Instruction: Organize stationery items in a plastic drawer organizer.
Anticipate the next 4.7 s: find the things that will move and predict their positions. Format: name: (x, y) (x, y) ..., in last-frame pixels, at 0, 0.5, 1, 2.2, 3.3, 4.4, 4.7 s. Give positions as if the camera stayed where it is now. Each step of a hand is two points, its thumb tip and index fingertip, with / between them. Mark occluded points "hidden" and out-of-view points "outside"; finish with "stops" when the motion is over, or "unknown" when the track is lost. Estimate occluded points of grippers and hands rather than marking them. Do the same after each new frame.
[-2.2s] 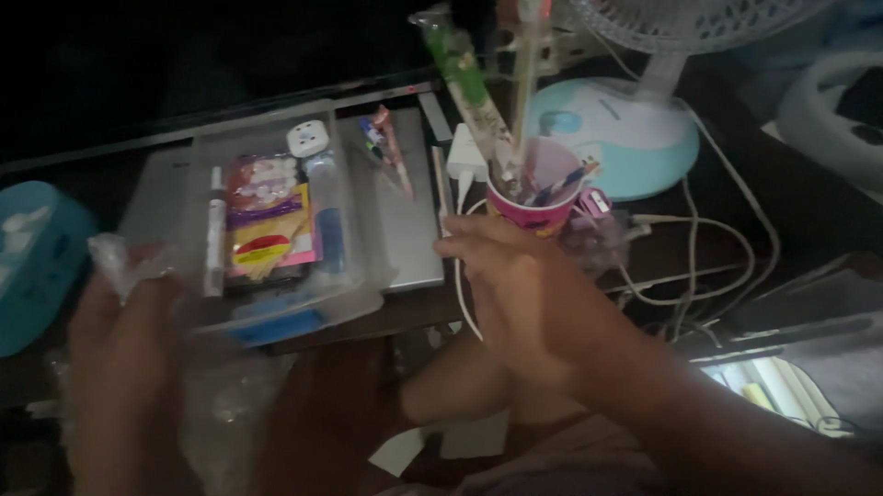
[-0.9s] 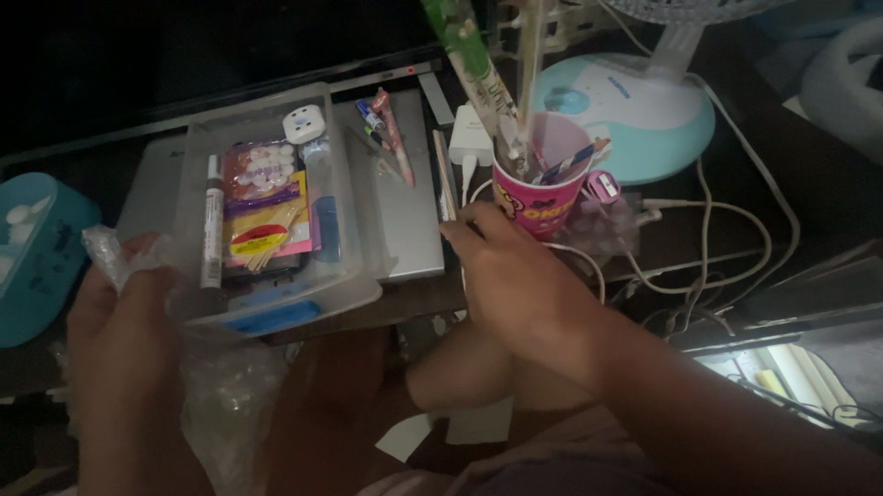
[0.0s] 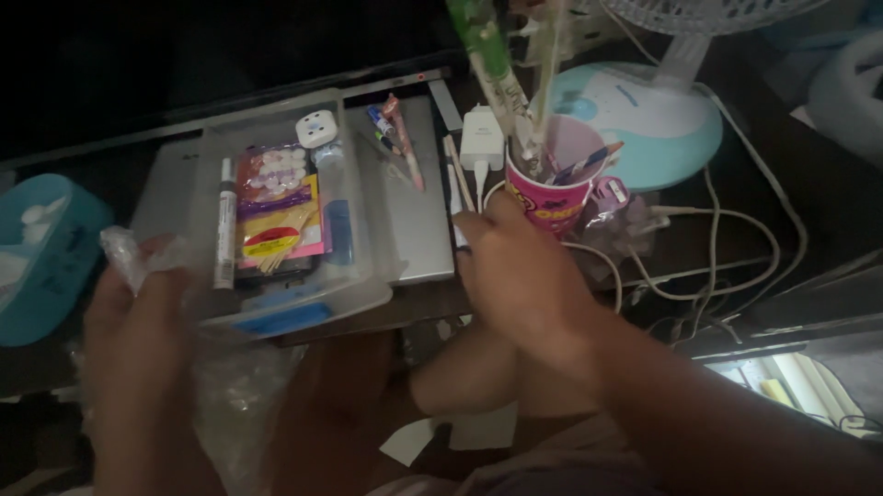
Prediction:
white marker with black band: (457, 218) (457, 218) (457, 215) (479, 213) (255, 224) stops
crumpled clear plastic wrap: (210, 358) (214, 352) (215, 354) (227, 373) (225, 374) (229, 373) (223, 377)
left hand: (176, 274)/(166, 245) (179, 269)/(169, 241) (178, 269)/(169, 241) (189, 271)/(184, 237) (186, 284)/(191, 253) (188, 280)/(187, 247) (185, 275)/(189, 245)
right hand: (465, 263)/(461, 224) (470, 267)/(462, 229) (468, 259)/(480, 238) (520, 254)/(522, 272) (245, 272)/(301, 255) (259, 263)/(258, 228) (441, 210)/(421, 188)

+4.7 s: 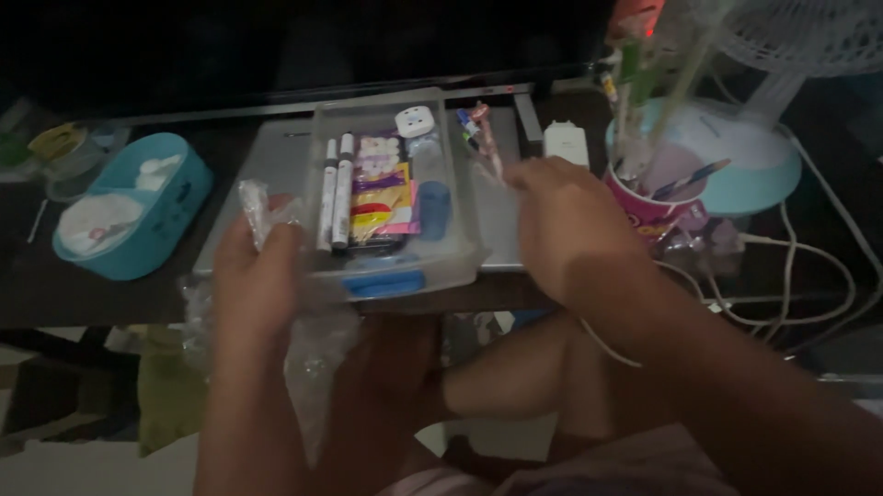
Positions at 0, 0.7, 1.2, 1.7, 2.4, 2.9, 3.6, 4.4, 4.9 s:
translucent hot glue stick: (550, 227) (550, 227) (550, 184) (552, 178) (470, 147) (461, 174) (415, 179) hidden hidden
right hand: (531, 198)/(514, 175) (551, 251)/(566, 236) (559, 243)/(569, 226) (567, 219)/(569, 194) (505, 241)/(483, 215) (497, 257)/(477, 248) (486, 262)/(476, 242) (359, 222)/(363, 218) (346, 239)/(353, 219)

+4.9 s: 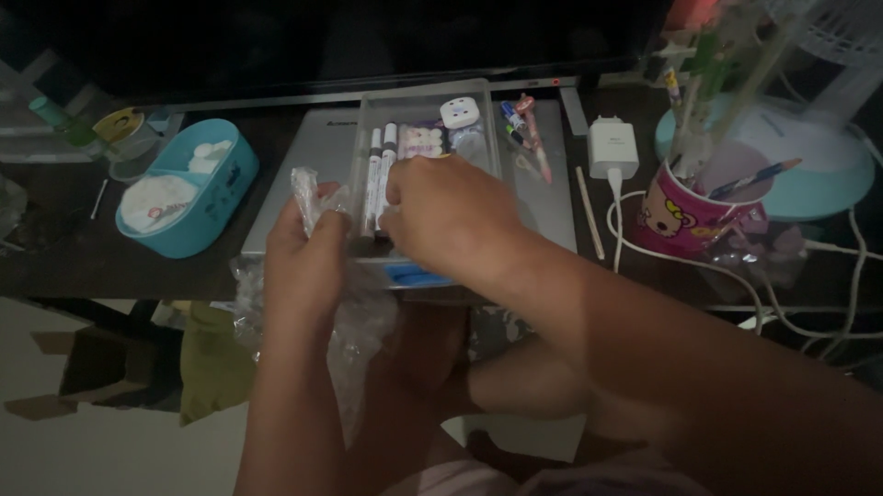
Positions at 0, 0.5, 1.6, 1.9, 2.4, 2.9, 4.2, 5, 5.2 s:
light wooden stick: (589, 212) hidden (592, 188) (601, 191) (544, 169) (466, 177) (402, 175) stops
right hand: (391, 223)/(398, 203) (512, 186)/(508, 172) (597, 241)/(613, 225) (602, 233)/(608, 202) (557, 217)/(537, 195) (481, 213)/(472, 189) (406, 175)/(407, 173) (584, 218)/(583, 211) (593, 220)/(594, 217)

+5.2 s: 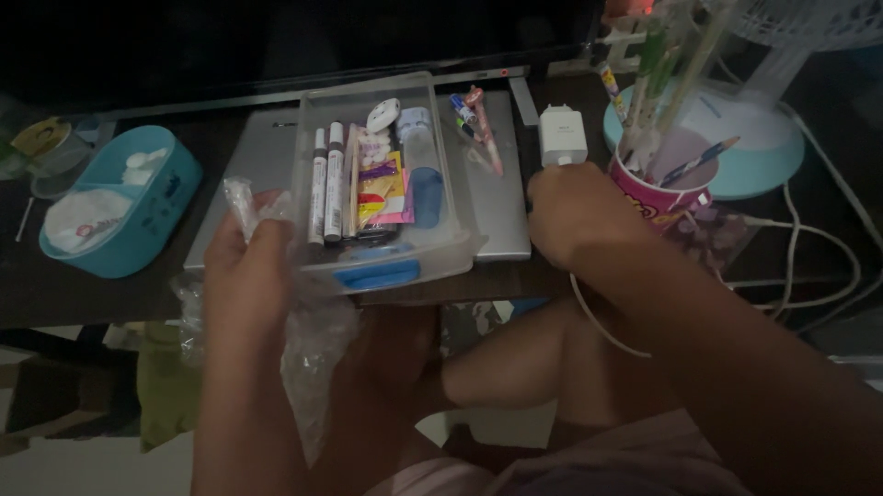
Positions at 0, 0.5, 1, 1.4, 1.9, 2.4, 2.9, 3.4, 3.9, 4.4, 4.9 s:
thin black pencil: hidden (535, 184) (463, 152) (415, 156) (361, 180) (351, 155) (349, 147) (352, 175) stops
pink pen with strawberry topper: (488, 132) (488, 132) (488, 132) (488, 132) (488, 132) (488, 132) (488, 132) (488, 132) (488, 132) (479, 114) (461, 97)
right hand: (544, 213)/(546, 209) (546, 230)/(563, 217) (496, 210)/(489, 179) (451, 225)/(445, 192) (374, 216)/(377, 195) (375, 203)/(379, 209) (361, 222)/(357, 216) (444, 143)/(435, 134) (494, 142)/(498, 138) (486, 148)/(510, 143) (487, 153)/(494, 125)

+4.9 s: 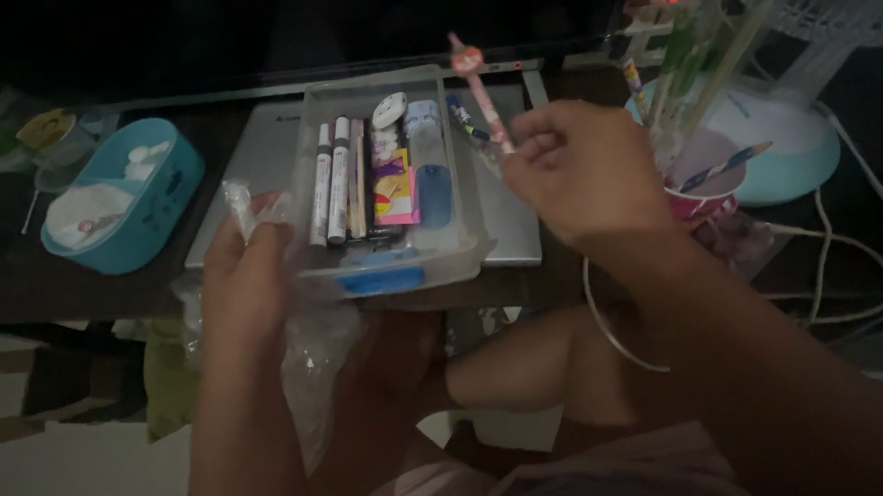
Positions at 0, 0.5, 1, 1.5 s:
pink pen with strawberry topper: (488, 110) (387, 167) (459, 220) (458, 204)
right hand: (508, 162)/(516, 132) (452, 215)/(440, 176) (440, 283)/(433, 276) (443, 235)/(407, 207)

